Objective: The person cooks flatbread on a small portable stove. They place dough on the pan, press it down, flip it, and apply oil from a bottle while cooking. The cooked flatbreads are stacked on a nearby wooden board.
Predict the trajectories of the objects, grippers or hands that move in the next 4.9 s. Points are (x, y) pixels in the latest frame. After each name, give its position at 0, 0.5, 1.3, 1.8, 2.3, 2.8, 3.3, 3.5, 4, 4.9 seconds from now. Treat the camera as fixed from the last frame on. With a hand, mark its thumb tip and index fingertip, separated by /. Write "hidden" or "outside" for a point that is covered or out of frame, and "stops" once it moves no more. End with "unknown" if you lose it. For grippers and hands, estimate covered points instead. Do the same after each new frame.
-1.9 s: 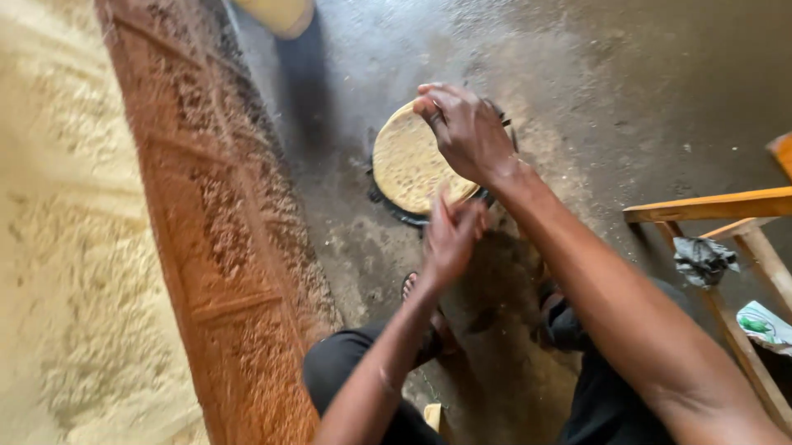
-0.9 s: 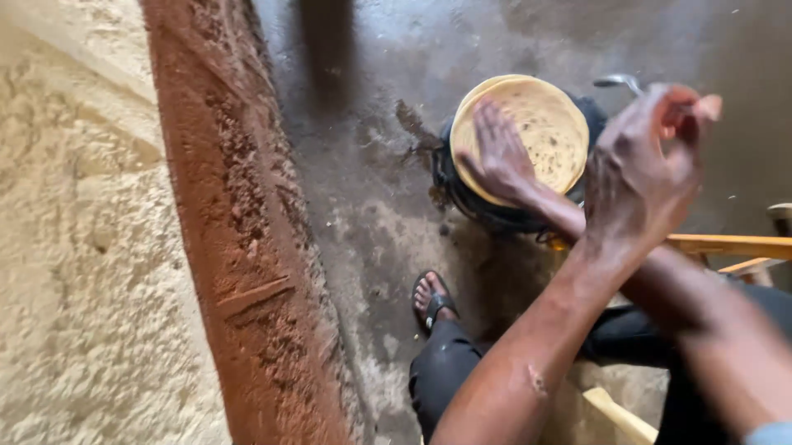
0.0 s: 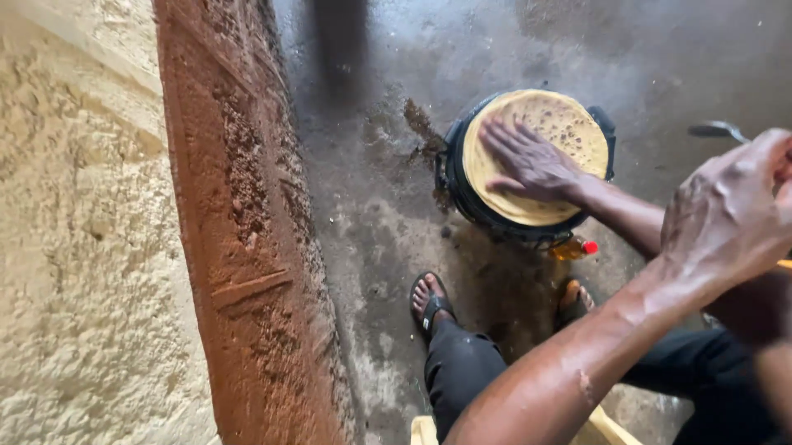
metal spoon: (735, 133) (717, 141) (720, 121) (728, 107) (712, 127) (705, 148) (716, 123) (718, 139) (711, 146) (716, 140)
left hand: outside/(790, 169) (765, 196)/(762, 185) (761, 164)/(766, 162) (782, 172)/(778, 181) (790, 174)/(775, 176) (785, 189)/(787, 167) (788, 163)/(779, 167) (781, 194)/(771, 196) (780, 177)/(773, 178) (777, 186)/(767, 173)
right hand: (494, 152)/(513, 117) (483, 162)/(489, 116) (487, 160)/(497, 118) (479, 175)/(490, 124) (494, 163)/(499, 120) (490, 166)/(490, 144) (494, 136)/(502, 124) (481, 147)/(497, 131) (493, 147)/(498, 135) (493, 157)/(501, 111)

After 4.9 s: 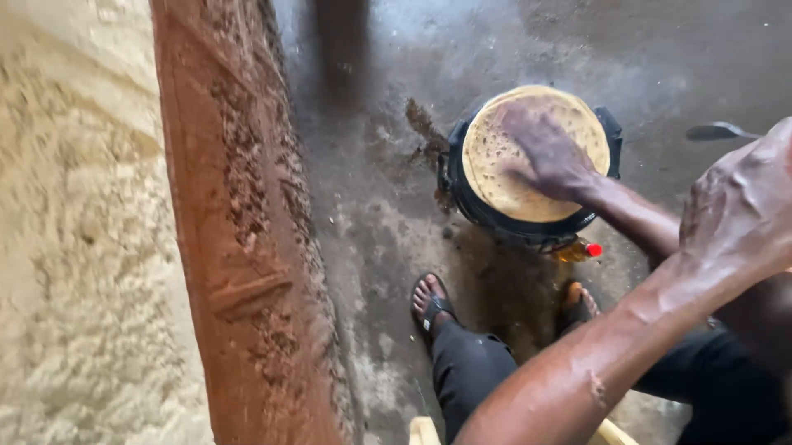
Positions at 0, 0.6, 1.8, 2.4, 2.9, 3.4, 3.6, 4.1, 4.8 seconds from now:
stack of browned flatbreads: (536, 153) (514, 160) (512, 146) (507, 149) (524, 153) (507, 145) (529, 155) (535, 152) (505, 152)
metal spoon: (735, 132) (608, 64) (791, 139) (774, 146) (747, 141) (695, 147) (673, 144) (643, 161) (692, 129)
left hand: outside/(790, 167) (674, 64)/(654, 78) (560, 153)/(547, 116) (547, 136)/(515, 107) (572, 155)/(554, 113) (554, 129)/(513, 106) (546, 110)/(503, 101) (502, 99)/(485, 101) (489, 123)/(477, 126)
right hand: (501, 153)/(508, 105) (582, 218)/(571, 193) outside/(749, 164) outside/(740, 168) (783, 128)/(729, 137) (719, 146)/(688, 142) (692, 144)/(663, 135) (682, 150)/(650, 151) (735, 137)/(697, 128)

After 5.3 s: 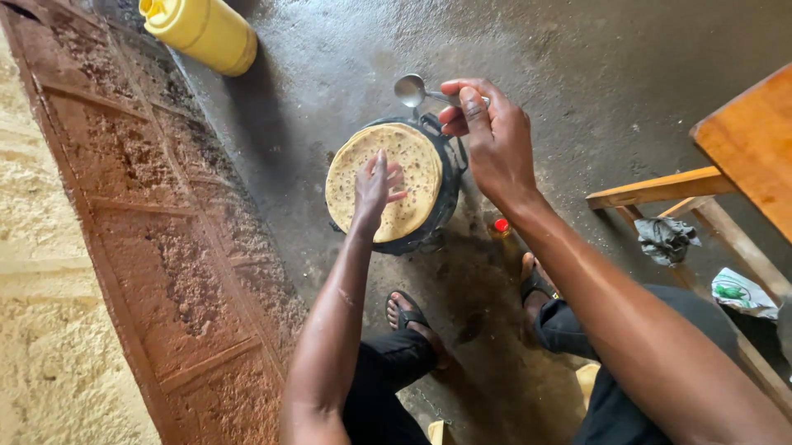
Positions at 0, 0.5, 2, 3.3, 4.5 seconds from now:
metal spoon: (436, 95) (470, 83) (460, 153) (452, 151) (464, 152)
left hand: (382, 154)/(385, 154) (392, 149)/(368, 139) (402, 176)/(384, 159) (422, 186)/(426, 166) (355, 170)/(359, 164)
right hand: (468, 89)/(442, 92) (503, 75)/(475, 77) (470, 134)/(459, 145) (469, 141)/(457, 144) (481, 135)/(468, 144)

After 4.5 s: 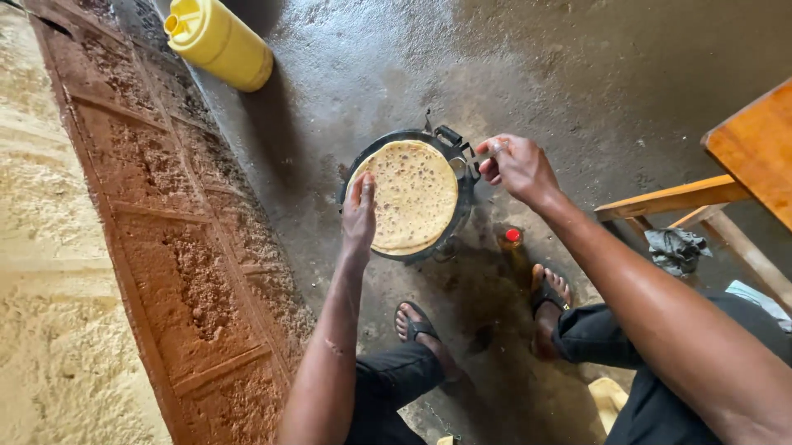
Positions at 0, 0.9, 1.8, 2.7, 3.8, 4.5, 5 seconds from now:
stack of browned flatbreads: (403, 197) (389, 201) (387, 198) (380, 201) (329, 226) (318, 184) (396, 189)
single pale flatbread: hidden hidden (430, 185) (430, 185) (401, 189) (400, 197) hidden
metal spoon: (474, 161) (414, 181) (445, 155) (449, 149) (448, 187) (437, 207) (460, 194)
left hand: (369, 178)/(371, 172) (400, 180)/(393, 174) (422, 187)/(415, 176) (381, 190)/(373, 188) (336, 218)/(330, 213) (315, 226)/(308, 205) (406, 227)/(416, 209)
right hand: (491, 144)/(478, 153) (432, 172)/(421, 179) (477, 142)/(459, 150) (463, 140)/(455, 145) (431, 187)/(439, 192) (465, 218)/(464, 217) (477, 203)/(468, 199)

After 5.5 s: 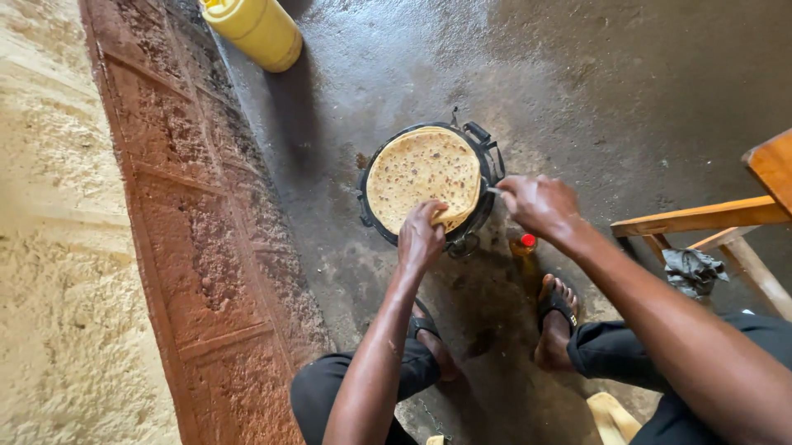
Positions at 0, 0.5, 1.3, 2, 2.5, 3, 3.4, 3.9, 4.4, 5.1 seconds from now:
stack of browned flatbreads: (423, 179) (419, 172) (418, 183) (417, 186) (417, 182) (419, 181) (414, 179) (409, 189) (404, 192) (413, 190)
metal spoon: (493, 190) (511, 157) (514, 176) (498, 171) (493, 173) (500, 159) (501, 158) (440, 166) hidden hidden
left hand: (441, 227)/(446, 211) (456, 179)/(450, 152) (460, 179)/(447, 153) (458, 203)/(453, 183) (467, 202)/(465, 177) (455, 192)/(452, 165) (439, 162)/(420, 145) (387, 167)/(396, 173) (415, 178)/(405, 177) (426, 181)/(408, 175)
right hand: (507, 193)/(498, 191) (532, 163)/(530, 158) (532, 151)/(522, 160) (516, 157)/(502, 164) (508, 161)/(492, 168) (516, 147)/(504, 153) (515, 146)/(504, 149) (461, 161)/(449, 166) (549, 191)/(544, 210) (509, 249)/(519, 228)

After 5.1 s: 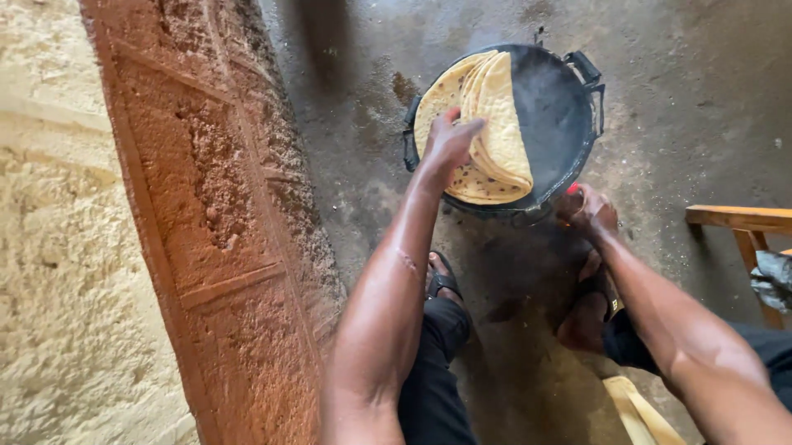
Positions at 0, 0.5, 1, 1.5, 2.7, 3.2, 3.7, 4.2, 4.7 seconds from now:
stack of browned flatbreads: (475, 130) (479, 135) (481, 130) (480, 134) (476, 127) (494, 122) (485, 114) (490, 124) (477, 117)
metal spoon: hidden hidden outside hidden (788, 42) (775, 45) (779, 43) (772, 51) (778, 56)
oil bottle with red cap: (572, 205) (678, 92) (640, 133) (624, 101) outside outside outside outside outside
left hand: (499, 121)/(469, 109) (488, 122)/(490, 114) (497, 114)/(486, 111) (526, 102)/(507, 105) (519, 101)/(485, 74) (549, 111)/(525, 67) (544, 106)/(518, 62) (545, 103)/(514, 64) (532, 108)/(505, 70)
right hand: (557, 213)/(573, 190) (647, 106)/(689, 90) (650, 157)/(678, 122) (587, 135)/(637, 87) (607, 32)/outside (599, 23)/outside (610, 19)/outside (607, 26)/outside (608, 34)/outside

